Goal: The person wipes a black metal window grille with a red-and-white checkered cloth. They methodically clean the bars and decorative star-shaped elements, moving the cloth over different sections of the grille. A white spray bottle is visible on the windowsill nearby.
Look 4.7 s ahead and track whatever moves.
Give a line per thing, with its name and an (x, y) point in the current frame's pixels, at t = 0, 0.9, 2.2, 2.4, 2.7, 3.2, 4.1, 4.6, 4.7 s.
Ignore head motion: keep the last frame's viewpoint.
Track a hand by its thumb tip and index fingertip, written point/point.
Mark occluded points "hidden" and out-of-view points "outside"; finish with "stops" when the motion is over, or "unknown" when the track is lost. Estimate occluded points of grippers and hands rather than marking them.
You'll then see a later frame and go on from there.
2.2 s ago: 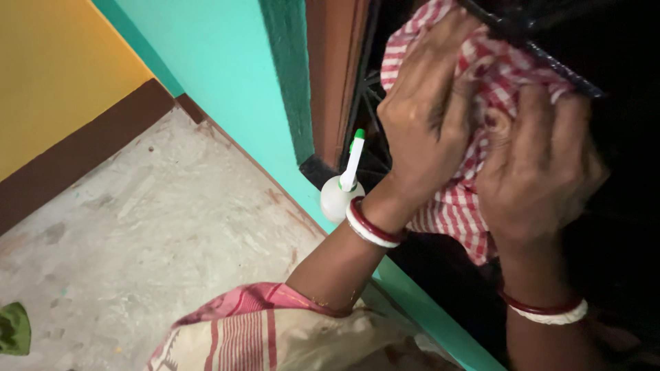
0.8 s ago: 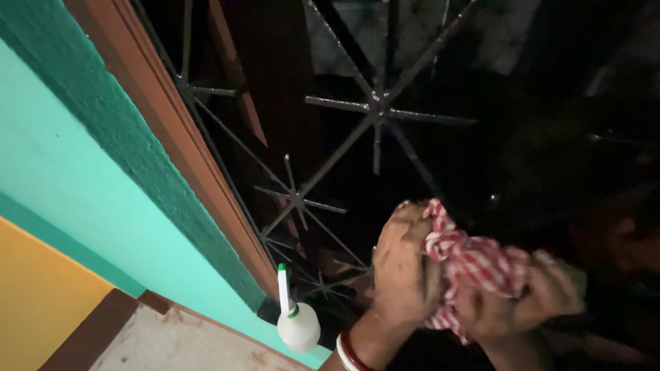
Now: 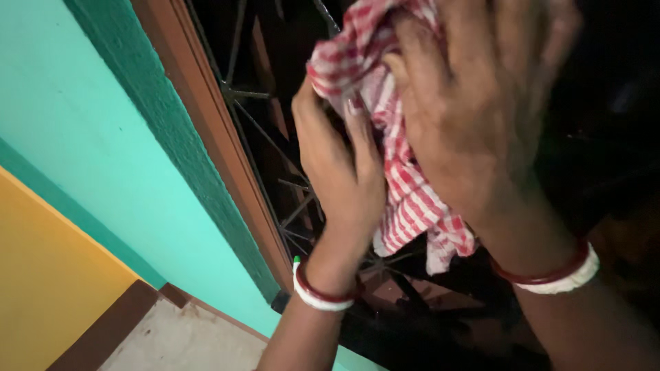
red-and-white checkered cloth: (390, 124) (338, 103) (274, 83) (265, 81) (293, 80) (304, 67) (328, 39) (337, 18) outside
left hand: (354, 111)/(328, 81) (332, 151)/(326, 133) (347, 175)/(340, 172) (350, 176)/(343, 171) (352, 176)/(342, 170) (348, 174)/(338, 168) (345, 172)/(338, 166) stops
right hand: (406, 74)/(419, 37) (349, 89)/(361, 54) unknown

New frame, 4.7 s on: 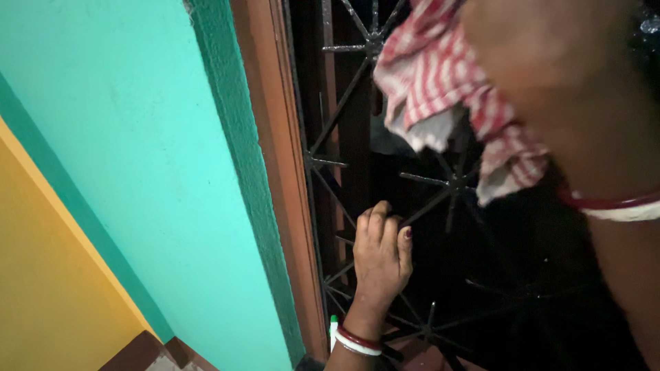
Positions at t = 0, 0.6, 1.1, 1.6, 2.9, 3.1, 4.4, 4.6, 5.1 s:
red-and-white checkered cloth: (451, 91) (504, 72) (495, 115) (471, 176) (478, 255) (515, 242) (448, 265) (461, 278) (376, 209)
left hand: (409, 226)/(399, 220) (405, 224)/(397, 220) (405, 227)/(397, 218) (406, 230)/(398, 221) (415, 250)/(404, 232) (414, 248)/(404, 234) (425, 262)/(413, 231) (417, 260)/(408, 235) (420, 264)/(415, 231)
right hand: (493, 2)/(488, 18) outside/(518, 11) (517, 30)/(511, 38) (486, 99)/(481, 86) (509, 234)/(512, 226) (547, 207)/(553, 188) (446, 225)/(450, 210) (477, 218)/(482, 212) (366, 142)/(366, 131)

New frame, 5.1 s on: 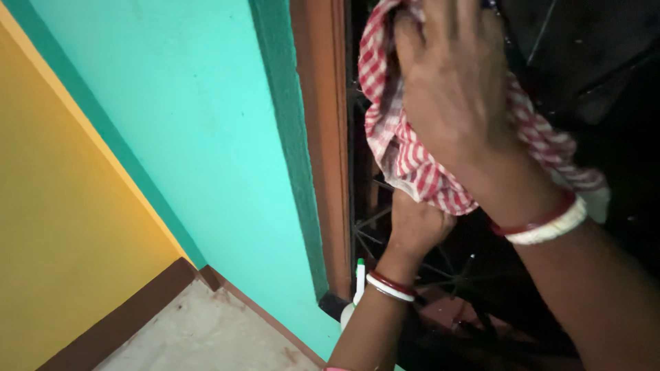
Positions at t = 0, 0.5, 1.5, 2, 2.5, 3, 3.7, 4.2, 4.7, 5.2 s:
red-and-white checkered cloth: (418, 129) (412, 125) (525, 195) (545, 235) (548, 280) (581, 346) (538, 309) (522, 292) (523, 335) (484, 329)
left hand: (457, 192)/(454, 157) (459, 195)/(453, 160) (462, 186)/(453, 163) (459, 177)/(450, 162) (459, 173)/(448, 160) (462, 171)/(450, 161) (464, 178)/(451, 156) (476, 197)/(451, 153) stops
right hand: (410, 47)/(413, 30) (405, 37)/(413, 11) (573, 169)/(585, 166) (573, 205)/(606, 202) (572, 262)/(607, 250) (617, 344)/(631, 336) (569, 298)/(586, 301) (530, 274)/(544, 264) (525, 315)/(537, 305) (482, 294)/(487, 292)

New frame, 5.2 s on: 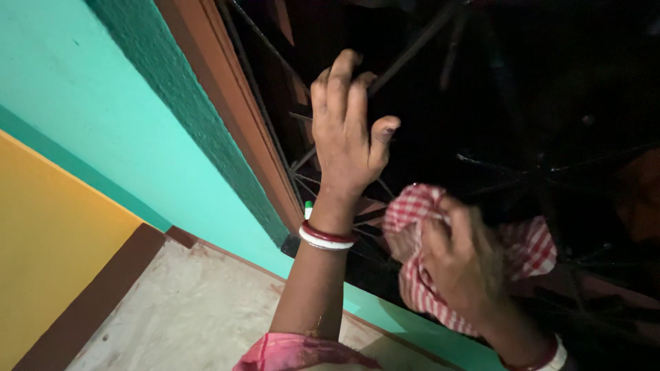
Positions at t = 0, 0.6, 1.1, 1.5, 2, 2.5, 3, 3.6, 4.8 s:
red-and-white checkered cloth: (433, 256) (391, 220) (443, 248) (505, 240) (519, 223) (495, 131) (528, 125) (520, 122) (470, 113)
left hand: (400, 122)/(370, 74) (397, 130)/(375, 75) (397, 127)/(374, 73) (391, 121)/(367, 78) (399, 106)/(365, 75) outside outside outside outside
right hand: (430, 223)/(434, 220) (390, 202)/(399, 183) (461, 213)/(472, 192) (528, 214)/(553, 196) (549, 194)/(575, 165) (489, 30)/outside (583, 12)/(605, 0) (561, 10)/outside outside

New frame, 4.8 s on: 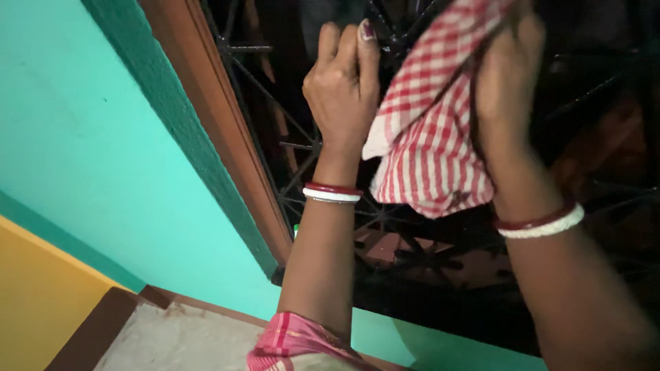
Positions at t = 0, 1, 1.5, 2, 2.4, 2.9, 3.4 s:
red-and-white checkered cloth: (433, 124) (507, 91) (495, 90) (483, 89) (473, 89) (435, 103) (425, 140)
left hand: (367, 33)/(364, 44) (363, 33)/(360, 51) (366, 39)/(364, 47) (351, 27)/(346, 3) (336, 27)/(312, 16) (350, 33)/(309, 13) (334, 64)/(330, 64)
right hand: (510, 28)/(494, 17) outside unknown

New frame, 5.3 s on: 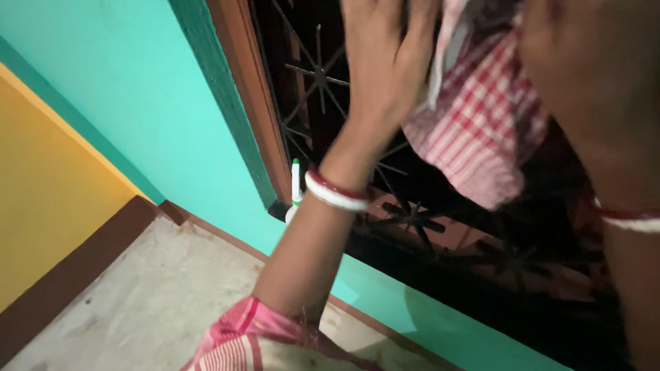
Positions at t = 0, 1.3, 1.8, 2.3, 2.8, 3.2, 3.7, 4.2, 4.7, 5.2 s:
red-and-white checkered cloth: (480, 108) (393, 112) (394, 97) (385, 107) (378, 93) (370, 71) (362, 105) (377, 127) (375, 111) (400, 144)
left hand: outside (399, 26)/(387, 5) (391, 56)/(370, 46) (413, 6)/(399, 12) (416, 80)/(414, 53) outside (386, 79)/(383, 58) (346, 2)/(343, 11) (391, 128)/(405, 132) (421, 111)/(418, 134)

